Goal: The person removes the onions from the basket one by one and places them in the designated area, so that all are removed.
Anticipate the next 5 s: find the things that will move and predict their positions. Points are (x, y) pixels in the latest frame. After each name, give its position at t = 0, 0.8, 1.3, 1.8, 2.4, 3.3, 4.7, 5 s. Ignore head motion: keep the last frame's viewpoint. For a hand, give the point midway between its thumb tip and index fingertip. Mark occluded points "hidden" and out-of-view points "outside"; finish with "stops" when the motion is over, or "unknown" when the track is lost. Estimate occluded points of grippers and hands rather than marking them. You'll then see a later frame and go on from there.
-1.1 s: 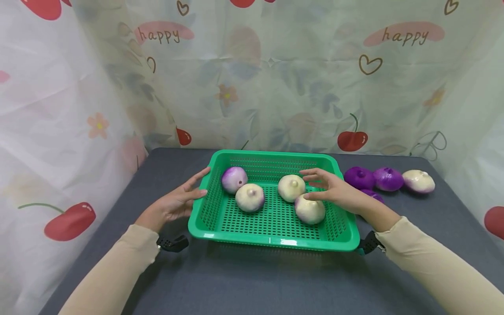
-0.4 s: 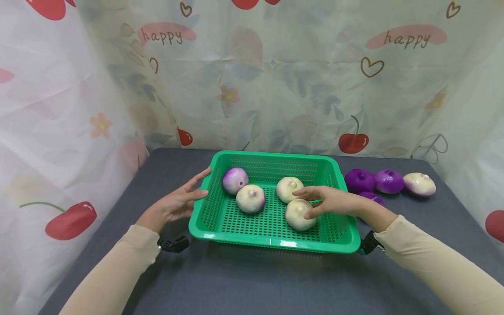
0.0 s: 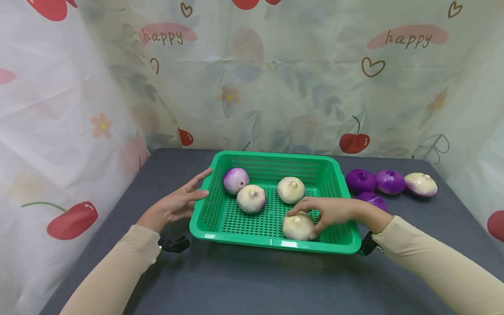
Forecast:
white onion with purple base: (298, 227) (297, 230) (297, 229) (293, 213) (329, 185) (410, 194) (402, 209) (402, 209)
right hand: (297, 223) (297, 227) (296, 227) (294, 211) (330, 186) (405, 193) (397, 206) (398, 206)

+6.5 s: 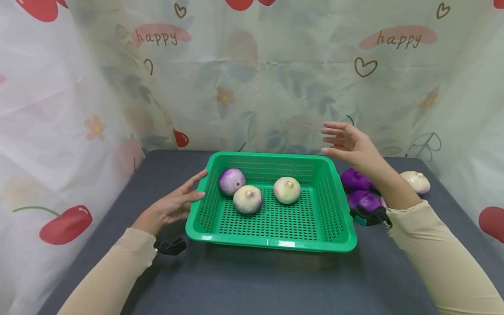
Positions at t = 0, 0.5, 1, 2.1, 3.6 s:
cream onion with purple base: (287, 190) (287, 190) (287, 190) (278, 185) (382, 139)
right hand: (320, 139) (282, 165) (280, 181) (277, 187) (376, 141)

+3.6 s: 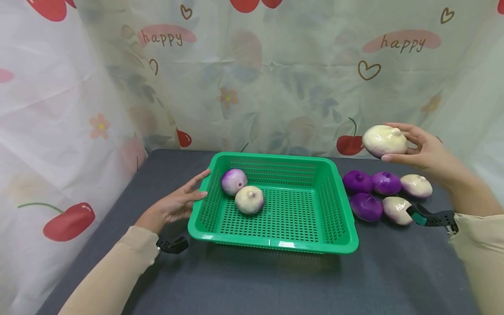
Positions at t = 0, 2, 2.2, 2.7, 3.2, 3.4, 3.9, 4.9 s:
cream onion with purple base: (384, 142) (431, 211) stops
right hand: (378, 143) (426, 204) (426, 205) (427, 204) (431, 197) (430, 175) (361, 123) (249, 181)

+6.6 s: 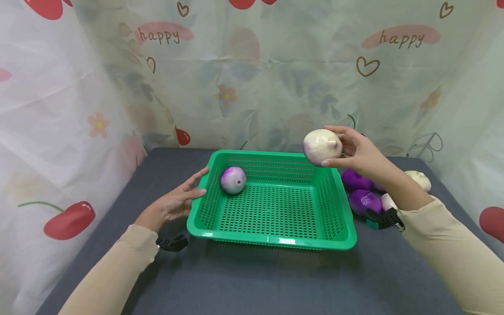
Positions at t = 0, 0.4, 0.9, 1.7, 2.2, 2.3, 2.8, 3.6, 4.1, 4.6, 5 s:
white onion with purple base: (322, 147) (360, 165) (383, 202) (373, 233) stops
right hand: (320, 146) (357, 164) (381, 197) (372, 227) (373, 226) (373, 226) (374, 225) (375, 198) (325, 148) (258, 145) (237, 160)

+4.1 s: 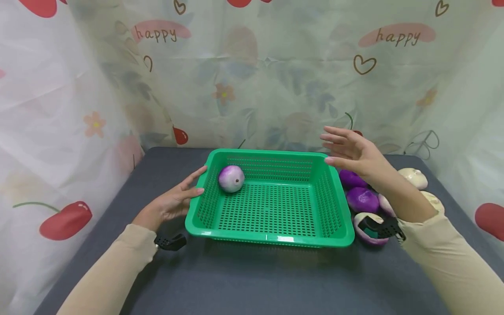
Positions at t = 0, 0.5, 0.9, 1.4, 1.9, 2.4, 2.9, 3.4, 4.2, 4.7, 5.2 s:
purple onion with pale base: (231, 179) (231, 179) (231, 179) (231, 184) (231, 188) (263, 153) (347, 128) (417, 155) (421, 213) (410, 228) (411, 233)
right hand: (323, 146) (256, 144) (235, 159) (227, 176) (227, 184) (262, 148) (349, 125) (417, 151) (416, 208) (404, 219) (408, 228)

